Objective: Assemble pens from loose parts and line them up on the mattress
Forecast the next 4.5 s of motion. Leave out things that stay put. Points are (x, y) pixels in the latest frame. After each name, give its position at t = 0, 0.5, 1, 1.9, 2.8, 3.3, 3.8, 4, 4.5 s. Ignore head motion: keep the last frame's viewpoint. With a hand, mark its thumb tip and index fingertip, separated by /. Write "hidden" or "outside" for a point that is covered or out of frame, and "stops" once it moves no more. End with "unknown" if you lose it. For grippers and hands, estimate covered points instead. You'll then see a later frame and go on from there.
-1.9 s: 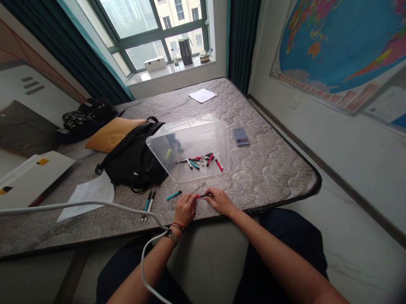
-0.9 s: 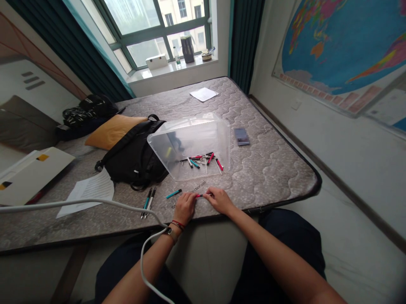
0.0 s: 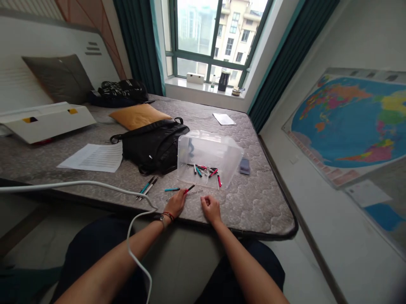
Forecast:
red pen with black grip: (187, 191) (178, 206) (192, 204) (171, 195) (171, 196) (172, 192) (172, 190) stops
left hand: (186, 196)/(187, 193) (184, 206)/(182, 206) (192, 209)/(191, 206) (175, 198)/(175, 197) (175, 198)/(175, 198) (174, 196)/(176, 194) (173, 192)/(178, 191) stops
right hand: (202, 200)/(203, 205) (207, 193)/(208, 201) (206, 192)/(206, 199) (204, 197)/(205, 200) (202, 201)/(203, 202) (202, 193)/(203, 197) (206, 172)/(204, 172) stops

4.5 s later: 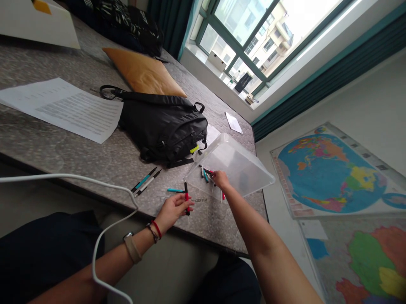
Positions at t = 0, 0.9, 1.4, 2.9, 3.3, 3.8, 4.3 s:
red pen with black grip: (187, 198) (185, 198) (185, 198) (194, 234) (183, 238) (174, 239) (164, 229)
left hand: (194, 202)/(191, 200) (190, 197)/(188, 199) (190, 197)/(188, 199) (195, 233)/(193, 233) (185, 238)/(184, 239) (179, 241)/(178, 238) (172, 229)/(172, 226)
right hand: (213, 178)/(211, 177) (214, 178)/(211, 177) (213, 178)/(211, 178) (204, 210)/(201, 209) (203, 210)/(201, 209) (202, 210)/(201, 208) (199, 208)/(199, 208)

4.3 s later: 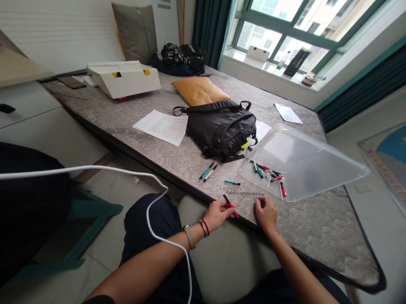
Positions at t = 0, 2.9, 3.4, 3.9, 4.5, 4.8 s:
red pen with black grip: (231, 206) (244, 193) (249, 188) (243, 191) stops
right hand: (257, 199)/(257, 200) (243, 190)/(242, 197) (246, 187)/(242, 194) (261, 227)/(247, 226) (270, 220)/(258, 218) (267, 202)/(261, 201)

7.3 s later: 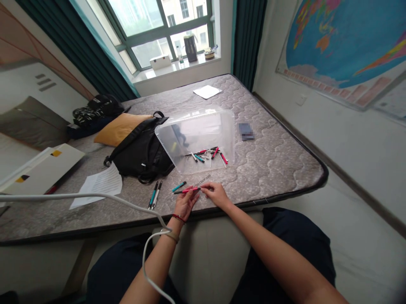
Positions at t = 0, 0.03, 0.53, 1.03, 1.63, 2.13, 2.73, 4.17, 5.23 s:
left hand: (191, 191)/(191, 188) (192, 191)/(191, 188) (192, 191)/(192, 188) (193, 190)/(193, 188) (193, 190)/(193, 188) (194, 189)/(193, 188) (193, 190)/(193, 189) (194, 190)/(193, 189) (198, 193)/(198, 196)
right hand: (202, 190)/(200, 188) (202, 190)/(200, 188) (202, 187)/(201, 192) (203, 185)/(205, 196) (203, 185)/(204, 194) (201, 187)/(203, 194) (202, 187)/(205, 195) (203, 187)/(203, 190) (203, 188)/(203, 179)

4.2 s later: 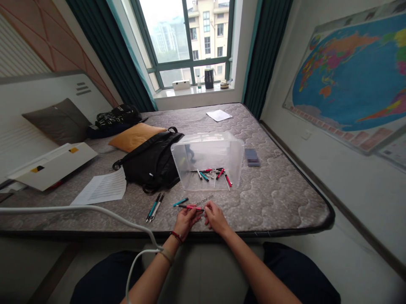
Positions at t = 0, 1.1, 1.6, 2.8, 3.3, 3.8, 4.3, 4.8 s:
red pen with black grip: (192, 208) (194, 212) (186, 223) (169, 218) (168, 215) (172, 208) (165, 212) (162, 216)
left hand: (196, 208)/(194, 206) (200, 213)/(199, 216) (190, 224)/(194, 229) (170, 217)/(174, 226) (168, 213)/(175, 221) (171, 212)/(179, 220) (165, 211)/(176, 214) (165, 215)/(173, 220)
right hand: (205, 207)/(205, 210) (205, 208)/(206, 198) (208, 202)/(206, 202) (203, 178)/(203, 177) (191, 174)/(187, 173) unknown

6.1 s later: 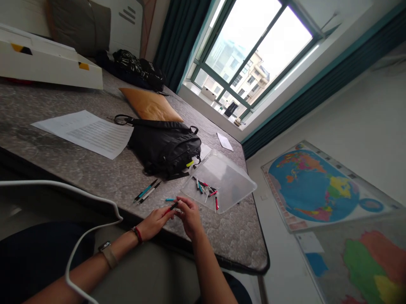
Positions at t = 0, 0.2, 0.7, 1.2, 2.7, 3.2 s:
red pen with black grip: (171, 209) (170, 210) (172, 212) (174, 215) (176, 222) (176, 219)
left hand: (173, 212)/(175, 218) (174, 213)/(175, 218) (173, 216)/(175, 218) (173, 219)/(173, 223) (176, 224)/(174, 225) (170, 208)/(177, 216)
right hand: (179, 202)/(178, 198) (178, 202)/(178, 204) (182, 206)/(177, 206) (183, 211)/(181, 210) (187, 214)/(182, 215) (194, 212)/(189, 212)

